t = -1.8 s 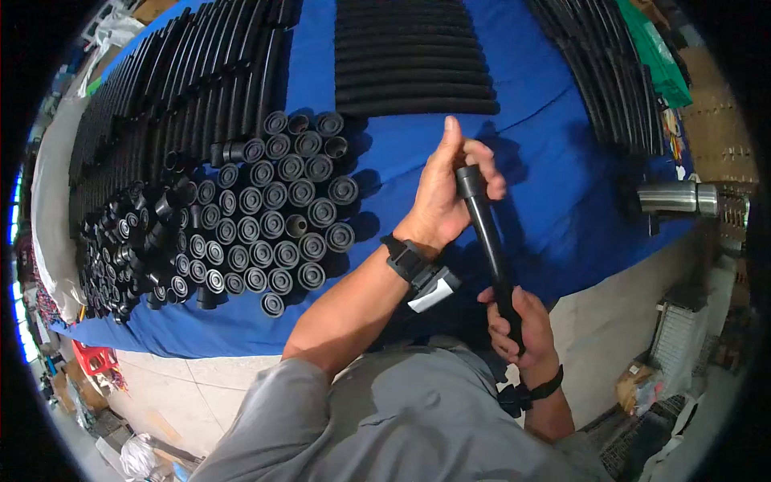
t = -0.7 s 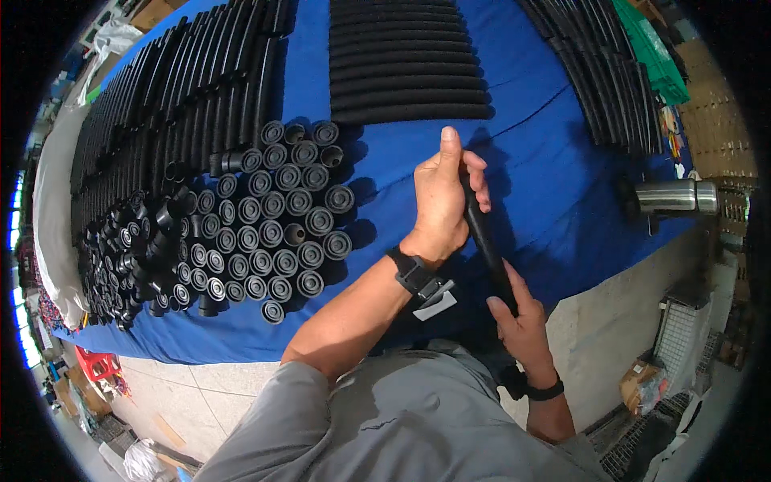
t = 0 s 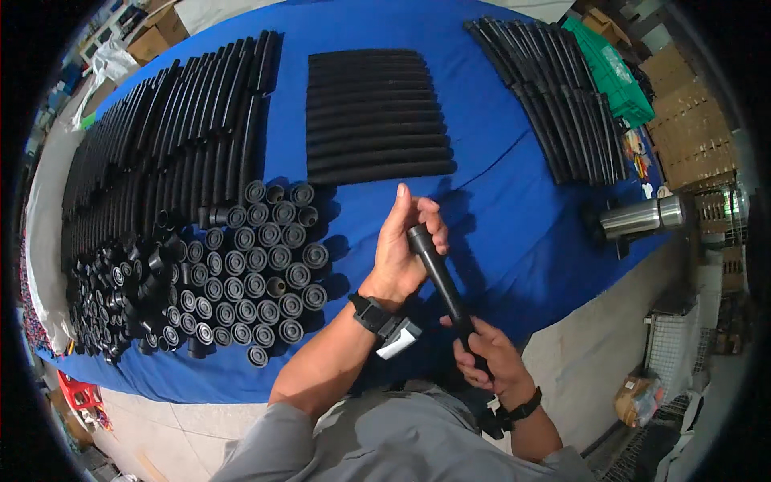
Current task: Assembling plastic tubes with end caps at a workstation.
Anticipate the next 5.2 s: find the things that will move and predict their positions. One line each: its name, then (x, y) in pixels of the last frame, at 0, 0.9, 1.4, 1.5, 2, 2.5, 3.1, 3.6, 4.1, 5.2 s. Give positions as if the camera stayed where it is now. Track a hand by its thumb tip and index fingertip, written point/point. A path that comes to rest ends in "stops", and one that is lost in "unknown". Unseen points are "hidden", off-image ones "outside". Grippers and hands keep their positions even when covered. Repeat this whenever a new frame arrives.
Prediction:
black plastic tube with end cap: (449, 296) (456, 285) (464, 277) (464, 288) (461, 281) (468, 284) (487, 260) (484, 273) (487, 261) (473, 260)
left hand: (395, 183)/(430, 211) (428, 189)/(446, 217) (435, 188)/(447, 212) (436, 187)/(448, 211) (434, 187)/(442, 211) (428, 185)/(440, 210) (475, 211)/(466, 205) (472, 215)/(461, 212) (466, 200)/(459, 207) (446, 204)/(446, 211)
right hand: (468, 338)/(447, 319) (480, 334)/(482, 313) (487, 323)/(494, 301) (485, 343)/(472, 323) (476, 328)/(485, 304) (482, 332)/(482, 314) (513, 301)/(511, 284) (500, 326)/(494, 310) (513, 305)/(514, 290) (511, 302)/(515, 286)

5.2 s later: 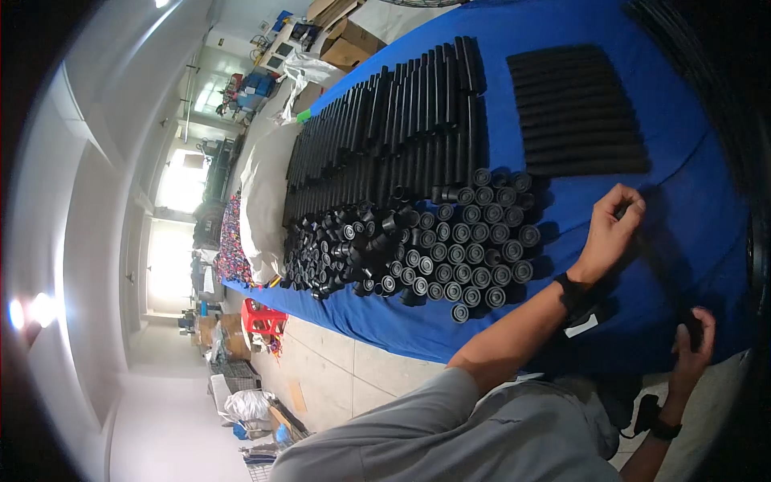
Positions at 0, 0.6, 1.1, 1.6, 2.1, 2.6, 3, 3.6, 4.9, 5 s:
black plastic tube with end cap: (661, 268) (668, 262) (673, 265) (669, 260) (666, 254) (644, 265) (658, 255) (629, 264) stops
left hand: (639, 202)/(640, 210) (639, 200)/(644, 207) (644, 198)/(643, 207) (640, 196)/(639, 203) (638, 189)/(637, 196) (617, 195)/(620, 202) (595, 169)/(640, 174) (584, 166)/(616, 195) stops
right hand: (686, 326)/(694, 310) (690, 320)/(698, 302) (699, 318)/(699, 303) (694, 308)/(693, 300) (680, 313)/(691, 297) (662, 325)/(674, 310) (682, 323)/(685, 312) (636, 336)/(640, 309) (633, 338)/(652, 292) (634, 335)/(653, 289)

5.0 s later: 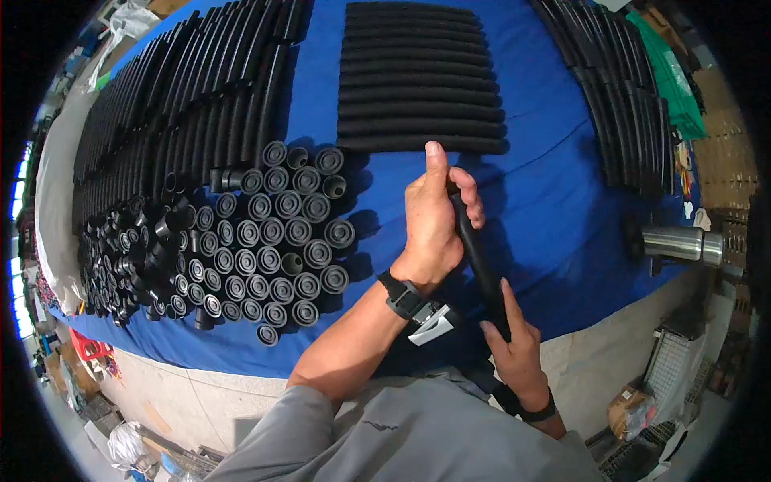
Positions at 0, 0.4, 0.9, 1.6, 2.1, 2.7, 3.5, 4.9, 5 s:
black plastic tube with end cap: (479, 263) (483, 270) (475, 261) (473, 264) (485, 266) (499, 259) (516, 263) (506, 260) (500, 264)
left hand: (425, 144)/(462, 187) (420, 136)/(461, 180) (414, 145)/(441, 185) (402, 147)/(433, 186) (413, 143)/(443, 179) (493, 182)/(486, 190) stops
right hand: (486, 323)/(505, 279) (504, 343)/(489, 303) (505, 332)/(508, 301) (484, 323)/(505, 293) (506, 319)/(519, 293) (508, 318)/(528, 294) (532, 309)/(548, 295) (521, 317)/(530, 298) (518, 326)/(521, 306)

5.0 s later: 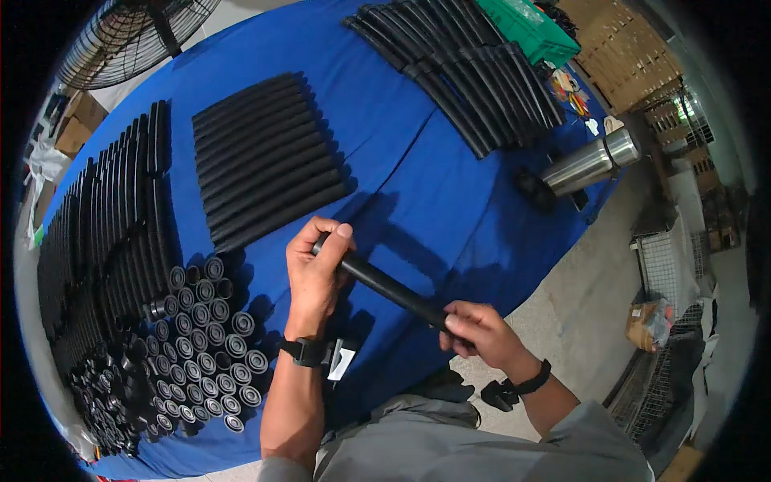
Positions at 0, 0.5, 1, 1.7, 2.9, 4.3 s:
black plastic tube with end cap: (392, 289) (397, 284) (395, 292) (395, 286) (468, 60) hidden
left hand: (345, 224)/(346, 235) (343, 222)/(344, 235) (350, 228)/(346, 235) (362, 225)/(358, 237) (394, 256)/(397, 222) (367, 245)/(374, 235)
right hand: (444, 333)/(442, 314) (437, 315)/(447, 298) (445, 327)/(430, 328) (430, 332)/(430, 301) (441, 38)/(456, 36) (456, 164)/(466, 133)

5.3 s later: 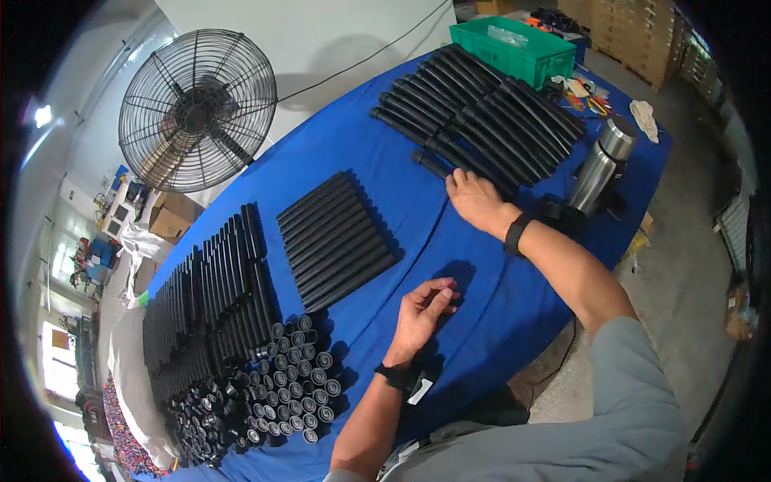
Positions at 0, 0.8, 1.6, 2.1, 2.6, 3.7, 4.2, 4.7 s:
stainless steel thermos bottle: (594, 178) (594, 178) (597, 181) (613, 286) (573, 392) (587, 375) (591, 358) (597, 354)
steel thermos lid cup: (618, 137) (618, 137) (617, 136) (664, 253) (545, 398) (527, 360) stops
left hand: (448, 290)/(453, 281) (442, 295)/(449, 288) (451, 291)/(456, 285) (469, 313)/(465, 281) (541, 416)/(569, 403) (548, 376)/(550, 318) (537, 375)/(547, 330) (538, 373)/(546, 330)
right hand: (461, 193)/(456, 177) (510, 225)/(520, 190) (586, 172)/(615, 160) (610, 308)/(634, 265) (548, 410)/(563, 373) (570, 395)/(598, 354) (599, 381)/(602, 332) (608, 377)/(599, 330)

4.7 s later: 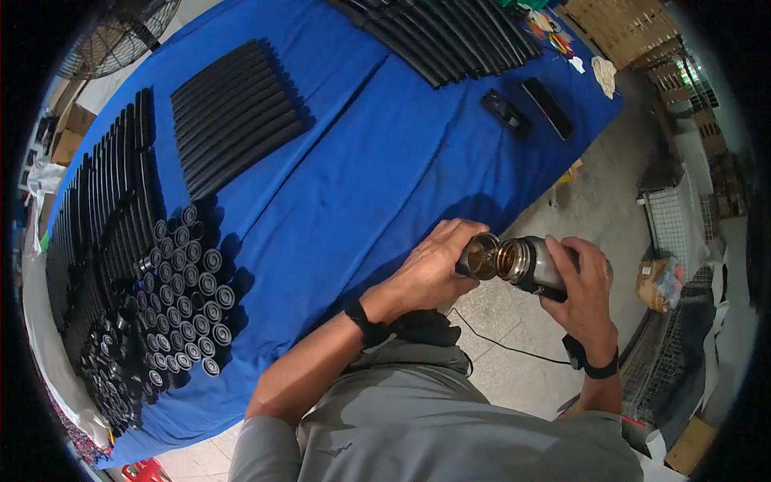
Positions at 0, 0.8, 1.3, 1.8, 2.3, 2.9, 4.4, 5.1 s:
stainless steel thermos bottle: (546, 266) (546, 264) (544, 263) (544, 252) (568, 155) (551, 114) (550, 106) (550, 106)
steel thermos lid cup: (479, 257) (477, 255) (476, 254) (481, 244) (496, 185) (492, 166) (510, 150) (490, 153)
left hand: (473, 280)/(485, 230) (471, 278)/(484, 228) (472, 278)/(481, 228) (476, 273)/(480, 215) (484, 215)/(483, 159) (481, 193)/(479, 146) (499, 178)/(486, 125) (332, 257)/(327, 278)
right hand: (550, 295)/(549, 240) (549, 297)/(547, 238) (548, 295)/(547, 236) (529, 278)/(556, 227) (562, 161)/(586, 138) (543, 115)/(576, 103) (535, 210)/(554, 181) (309, 153)/(290, 140)

